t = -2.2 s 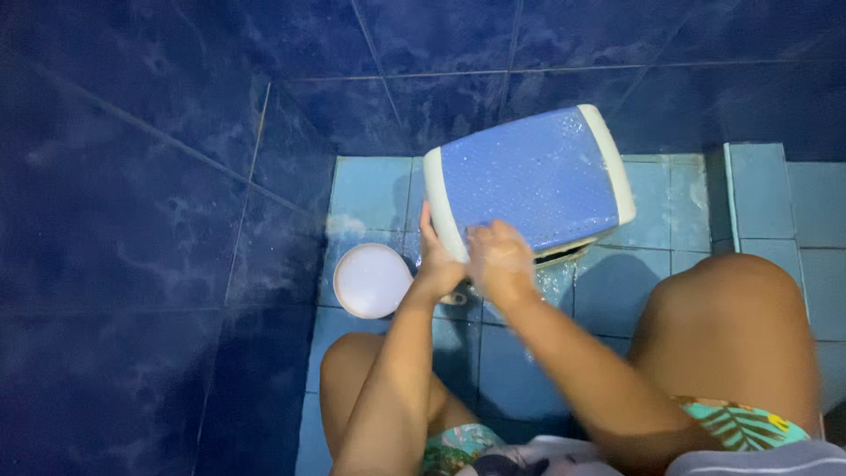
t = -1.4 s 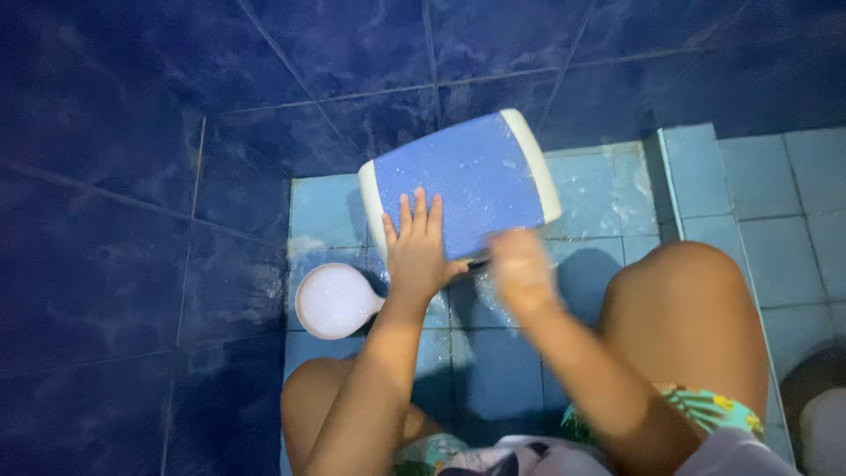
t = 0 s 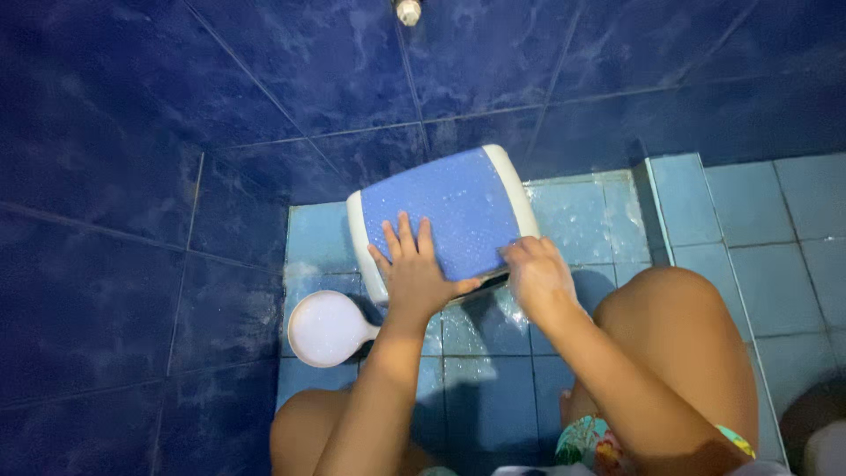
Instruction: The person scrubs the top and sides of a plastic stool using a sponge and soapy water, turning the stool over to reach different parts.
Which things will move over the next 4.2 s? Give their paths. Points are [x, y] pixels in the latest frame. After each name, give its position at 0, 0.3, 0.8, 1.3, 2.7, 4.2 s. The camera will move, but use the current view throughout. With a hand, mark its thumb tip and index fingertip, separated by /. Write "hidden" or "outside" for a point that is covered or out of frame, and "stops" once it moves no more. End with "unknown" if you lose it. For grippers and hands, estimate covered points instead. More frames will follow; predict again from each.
blue and white plastic stool: [443, 223] [434, 228] [438, 230] [434, 227] [433, 227] [456, 207]
small soapy sponge: [518, 255] [522, 217] [523, 253] [519, 239] [514, 203] [439, 219]
left hand: [480, 287]/[420, 220] [479, 290]/[433, 211] [478, 233]/[433, 198] [478, 232]/[431, 195] [467, 230]/[433, 193] [439, 275]/[361, 232]
right hand: [516, 253]/[505, 244] [516, 228]/[507, 218] [515, 248]/[511, 242] [514, 247]/[507, 230] [503, 214]/[503, 179] [438, 217]/[432, 214]

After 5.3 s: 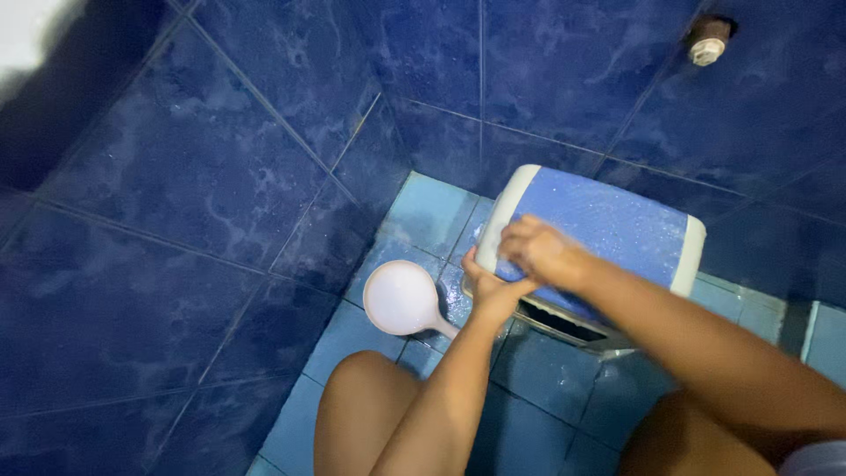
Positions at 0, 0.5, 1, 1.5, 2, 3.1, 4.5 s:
blue and white plastic stool: [591, 254] [591, 246] [590, 252] [585, 250] [586, 251] [596, 321] [592, 335]
small soapy sponge: [516, 246] [517, 222] [511, 234] [494, 260] [551, 192] [676, 279] [672, 277]
left hand: [540, 279]/[472, 247] [537, 281]/[473, 247] [540, 281]/[475, 248] [523, 267]/[467, 246] [534, 272]/[471, 242] [550, 275]/[554, 238] [603, 316]/[595, 254]
right hand: [519, 256]/[508, 249] [518, 254]/[509, 245] [515, 265]/[508, 255] [503, 286]/[498, 281] [531, 207]/[529, 200] [660, 283]/[676, 273] [677, 287]/[666, 282]

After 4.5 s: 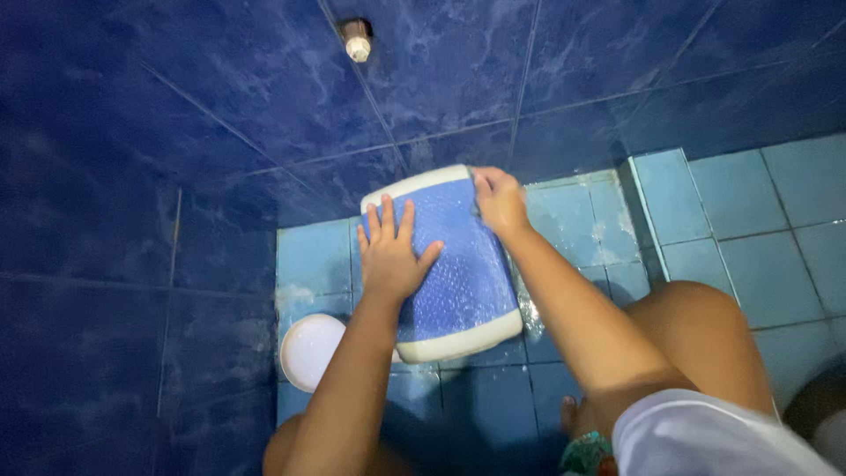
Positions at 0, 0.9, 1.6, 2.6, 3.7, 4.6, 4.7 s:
blue and white plastic stool: [443, 264] [439, 261] [435, 256] [433, 257] [431, 241] [422, 237] [424, 241]
small soapy sponge: [478, 180] [480, 190] [458, 173] [404, 211] [370, 238] [392, 262] [423, 235]
left hand: [441, 244]/[407, 199] [439, 241]/[402, 196] [435, 239]/[399, 197] [384, 226]/[363, 195] [434, 297]/[357, 304] [407, 293]/[337, 278] [402, 296]/[340, 275]
right hand: [484, 185]/[480, 186] [476, 183]/[472, 180] [447, 188]/[441, 180] [419, 217]/[406, 197] [381, 255]/[379, 254] [396, 268]/[384, 262] [425, 252]/[411, 241]

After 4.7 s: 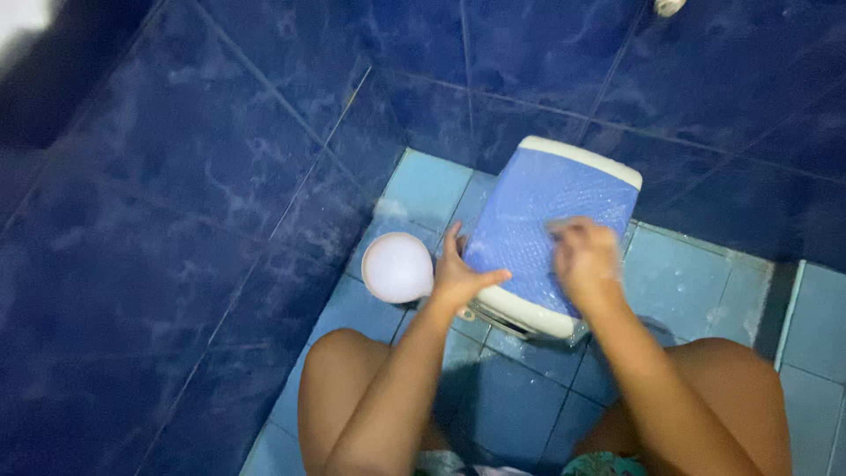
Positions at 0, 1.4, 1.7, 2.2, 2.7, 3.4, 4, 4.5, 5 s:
blue and white plastic stool: [551, 238] [524, 234] [519, 240] [520, 234] [514, 235] stops
small soapy sponge: [563, 233] [475, 209] [530, 308] [540, 278] [549, 275] [523, 318] [520, 322] [548, 286] [582, 245]
left hand: [503, 274]/[454, 223] [419, 267]/[415, 250] [512, 279]/[519, 241] [511, 278]/[517, 237] [510, 277]/[515, 236] [510, 273]/[514, 231] [511, 272]/[517, 232] stops
right hand: [555, 248]/[548, 231] [478, 214]/[479, 203] [553, 281]/[568, 264] [556, 261]/[574, 247] [552, 268]/[560, 254] [522, 306]/[526, 298] [522, 318]/[526, 304] [538, 292]/[540, 283] [567, 261]/[570, 252]

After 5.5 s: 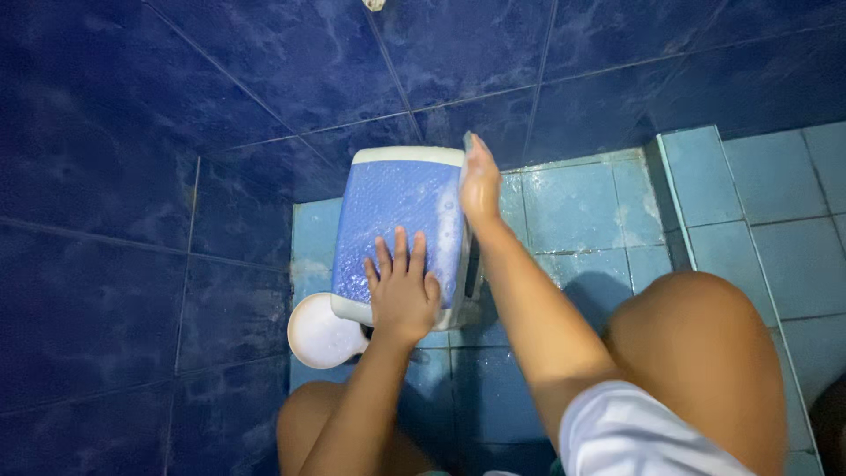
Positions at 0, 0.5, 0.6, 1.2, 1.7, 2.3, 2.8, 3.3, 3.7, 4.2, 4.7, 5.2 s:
blue and white plastic stool: [404, 235] [402, 231] [404, 239] [408, 243] [406, 238] [402, 230] [421, 231] [455, 271] [381, 242] [384, 214] [389, 207] [394, 200]
small soapy sponge: [469, 148] [448, 143] [445, 177] [472, 179] [468, 189] [453, 185] [479, 277] [498, 216] [474, 206] [479, 180] [475, 162] [491, 189]
left hand: [430, 278]/[417, 236] [435, 276]/[421, 230] [437, 278]/[424, 230] [436, 274]/[425, 231] [431, 269]/[424, 229] [420, 259]/[416, 225] [405, 257]/[353, 269] [490, 348]/[447, 319] [440, 283]/[418, 230] [430, 241]/[414, 199] [434, 233]/[412, 187] [437, 227]/[417, 180]
right hand: [472, 163]/[473, 144] [456, 153]/[448, 144] [450, 167]/[442, 157] [464, 184]/[476, 159] [469, 189]/[469, 187] [449, 195]/[466, 184] [467, 264]/[482, 258] [483, 223]/[475, 199] [462, 219]/[463, 194] [469, 189]/[476, 173] [470, 177]/[474, 147] [483, 179]/[486, 154]

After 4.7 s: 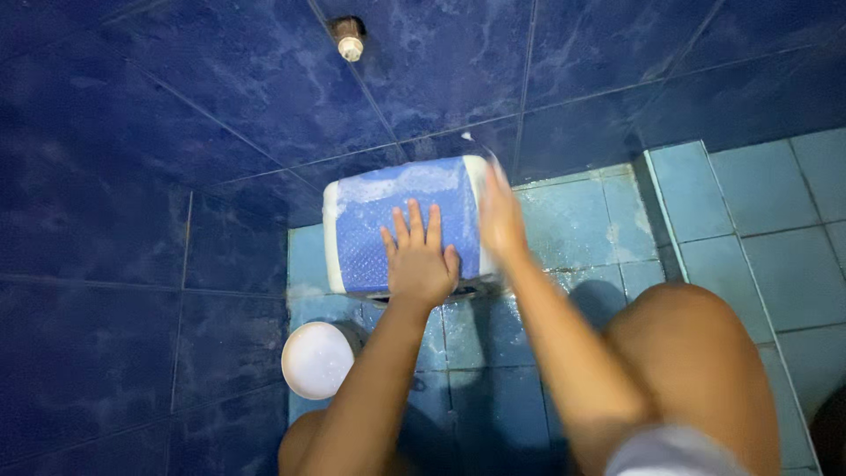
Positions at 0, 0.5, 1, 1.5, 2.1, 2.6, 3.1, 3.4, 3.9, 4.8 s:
blue and white plastic stool: [410, 226] [415, 220] [415, 221] [419, 224] [418, 244] [435, 270] [387, 270] [384, 271] [382, 267] [383, 262]
small soapy sponge: [489, 185] [504, 210] [495, 193] [502, 212] [504, 259] [492, 175] [440, 216] [449, 276] [449, 281] [456, 314]
left hand: [452, 251]/[431, 208] [455, 245]/[436, 201] [456, 245]/[436, 201] [461, 249]/[440, 204] [396, 260]/[339, 244] [469, 368]/[438, 290] [449, 357]/[401, 274] [451, 353]/[397, 275] [443, 352]/[398, 271] [440, 347]/[398, 266]
right hand: [485, 199]/[488, 172] [497, 202]/[499, 178] [486, 198]/[480, 175] [495, 214]/[502, 183] [503, 243]/[504, 230] [491, 175]/[488, 168] [436, 228]/[427, 226] [442, 274]/[441, 255] [446, 294]/[444, 284] [451, 311]/[443, 300]

